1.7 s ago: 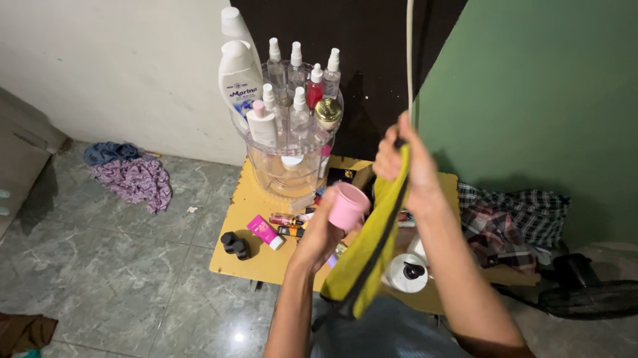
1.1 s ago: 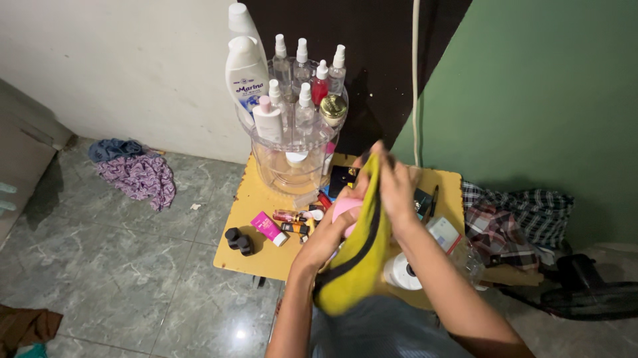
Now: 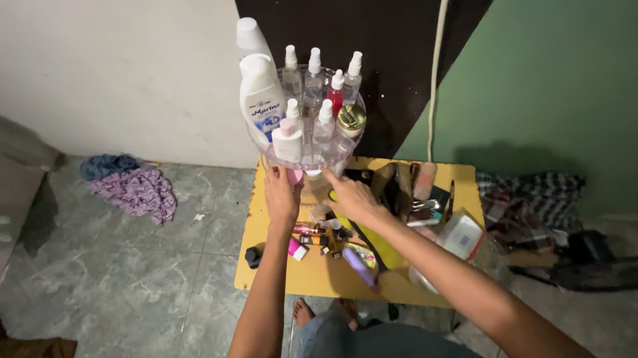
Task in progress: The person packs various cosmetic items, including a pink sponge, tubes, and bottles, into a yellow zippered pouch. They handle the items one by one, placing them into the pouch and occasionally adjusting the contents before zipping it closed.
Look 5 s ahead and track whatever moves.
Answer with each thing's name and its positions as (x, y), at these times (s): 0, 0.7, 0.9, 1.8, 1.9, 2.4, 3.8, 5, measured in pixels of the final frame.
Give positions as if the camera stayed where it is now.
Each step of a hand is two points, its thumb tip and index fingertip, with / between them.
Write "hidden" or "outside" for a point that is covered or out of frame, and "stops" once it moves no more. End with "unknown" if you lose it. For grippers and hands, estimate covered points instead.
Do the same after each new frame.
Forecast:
yellow cloth with dark backing: (377, 237) (377, 237) (377, 237) (377, 237) (377, 237) (513, 209) (519, 213) (490, 207)
lavender bottle with pink cap: (360, 268) (360, 268) (360, 268) (344, 283) (353, 273) (393, 230) (386, 227) (376, 224)
left hand: (300, 185)/(287, 163) (299, 187)/(276, 168) (299, 201)/(279, 173) (344, 288)/(351, 275) (347, 279)/(350, 262) (401, 234)/(390, 220) (389, 231)/(390, 220) (367, 207)/(349, 201)
right hand: (324, 202)/(323, 170) (322, 207)/(328, 179) (332, 211)/(340, 177) (393, 227)/(394, 212) (399, 229)/(398, 216) (575, 171)/(576, 167) (562, 176)/(566, 173) (553, 172)/(549, 166)

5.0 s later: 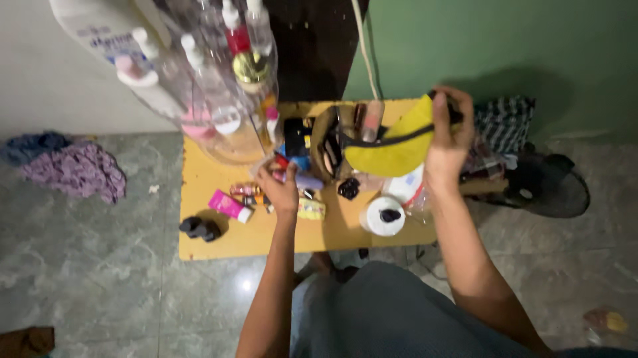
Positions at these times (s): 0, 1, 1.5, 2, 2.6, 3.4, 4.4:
yellow cloth with dark backing: (401, 146) (305, 323) (331, 302) (346, 314) outside outside (277, 345)
lavender bottle with pink cap: (302, 181) (289, 185) stops
left hand: (292, 164)/(272, 160) outside/(304, 332) (355, 331)/(336, 296) (332, 335)/(328, 321) outside outside (279, 356)/(264, 353)
right hand: (440, 98)/(440, 91) (316, 338)/(309, 286) (352, 326)/(343, 303) (358, 289)/(356, 291) outside outside (311, 346)/(288, 336)

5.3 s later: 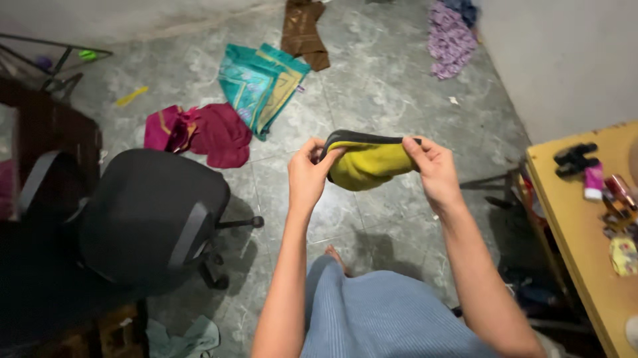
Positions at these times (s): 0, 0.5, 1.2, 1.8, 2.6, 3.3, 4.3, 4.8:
yellow cloth with dark backing: (367, 161) (337, 153) (346, 97) (342, 111) (371, 103) (520, 158) outside outside
black perfume bottle: (575, 154) (575, 154) (575, 154) (575, 154) (575, 154) (575, 154) (528, 131) (518, 140)
left hand: (340, 150)/(333, 150) (322, 127)/(299, 121) (321, 103)/(302, 99) (319, 105)/(307, 91) (354, 103)/(341, 91) (523, 112)/(512, 118) (521, 152)/(548, 134) (511, 146)/(535, 134)
right hand: (406, 140)/(395, 144) (358, 130)/(344, 131) (375, 49)/(366, 61) (350, 99)/(336, 88) (399, 91)/(397, 82) (586, 157)/(567, 150) outside outside

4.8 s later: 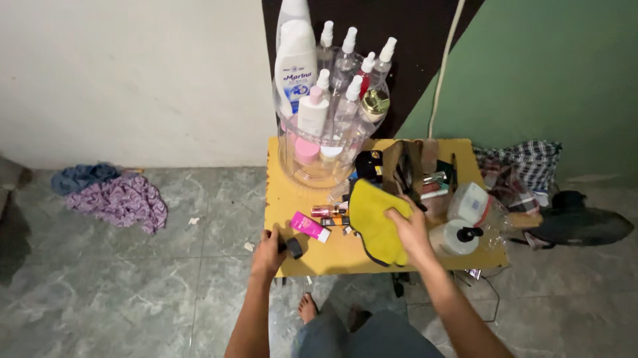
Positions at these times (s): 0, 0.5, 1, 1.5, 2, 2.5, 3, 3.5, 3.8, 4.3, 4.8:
yellow cloth with dark backing: (379, 222) (353, 194) (376, 195) (368, 209) (340, 187) (396, 182) (366, 185) (379, 171) (380, 181) (365, 177) (368, 180)
black perfume bottle: (278, 244) (285, 239) (327, 209) (346, 202) (350, 204) (353, 206) (364, 225) (354, 198) (369, 214) hidden hidden
left hand: (283, 253)/(277, 228) (274, 240)/(275, 235) (326, 216)/(324, 207) (358, 217)/(350, 208) (326, 190)/(333, 179) (327, 193)/(356, 202) (356, 202)/(360, 190) (346, 183)/(356, 179) (363, 196)/(370, 198) (353, 193)/(360, 183) (357, 198)/(360, 192)
right hand: (386, 212)/(387, 198) (351, 172)/(363, 141) (382, 197)/(377, 173) (357, 195)/(369, 194) (348, 178)/(357, 152) (420, 152)/(394, 150) (352, 178)/(364, 169) (384, 183)/(396, 147) (369, 171)/(371, 181) (352, 195)/(357, 166) (357, 178)/(362, 175)

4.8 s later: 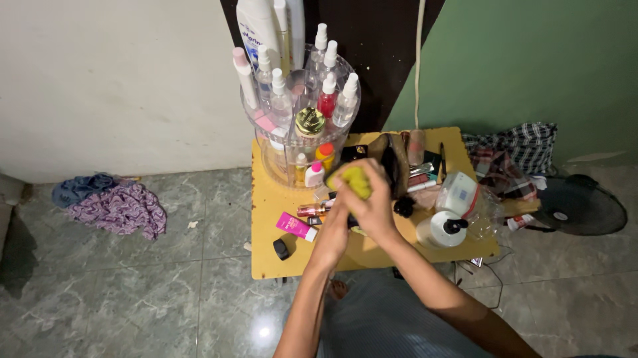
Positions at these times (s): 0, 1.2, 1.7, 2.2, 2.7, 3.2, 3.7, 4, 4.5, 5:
yellow cloth with dark backing: (351, 182) (341, 179) (388, 175) (367, 186) (347, 181) (395, 173) (368, 182) (359, 173) (397, 177) (380, 183)
black perfume bottle: hidden (328, 205) (367, 214) (365, 222) (359, 216) (352, 210) (358, 219) (341, 196) (368, 214) (371, 227)
left hand: (344, 199)/(349, 190) (326, 192)/(335, 175) (344, 192)/(369, 192) (361, 196)/(365, 198) (350, 192)/(353, 172) (343, 192)/(363, 200) (351, 204)/(357, 196) (334, 189)/(347, 178) (346, 192)/(371, 190) (369, 204)/(376, 212)
right hand: (339, 181)/(345, 177) (332, 219)/(349, 175) (402, 154)/(390, 166) (362, 178)/(369, 176) (344, 215)/(344, 164) (440, 155)/(418, 144) (361, 173)/(364, 173) (379, 195)/(371, 157) (432, 153)/(406, 142) (384, 168)/(378, 169)

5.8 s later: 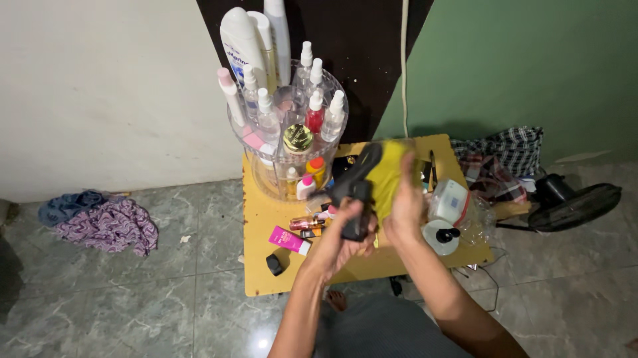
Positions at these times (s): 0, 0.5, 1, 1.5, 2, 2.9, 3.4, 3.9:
yellow cloth with dark backing: (381, 174) (360, 200) (356, 198) (397, 190) (408, 198) (399, 208) (393, 210) (351, 220)
black perfume bottle: (356, 217) (363, 233) (372, 228) (380, 222) (315, 178) hidden hidden hidden
left hand: (356, 201)/(370, 210) (360, 213)/(376, 212) (354, 196)/(365, 189) (389, 215)/(382, 208) (312, 169)/(306, 171) (321, 158)/(307, 150) (312, 182)/(284, 168) (283, 258)/(270, 249)
right hand: (414, 160)/(411, 152) (347, 198)/(358, 188) (342, 226)/(349, 184) (396, 175)/(391, 178) (436, 170)/(427, 163) (418, 179)/(408, 175) (408, 178)/(398, 176) (358, 189)/(349, 187)

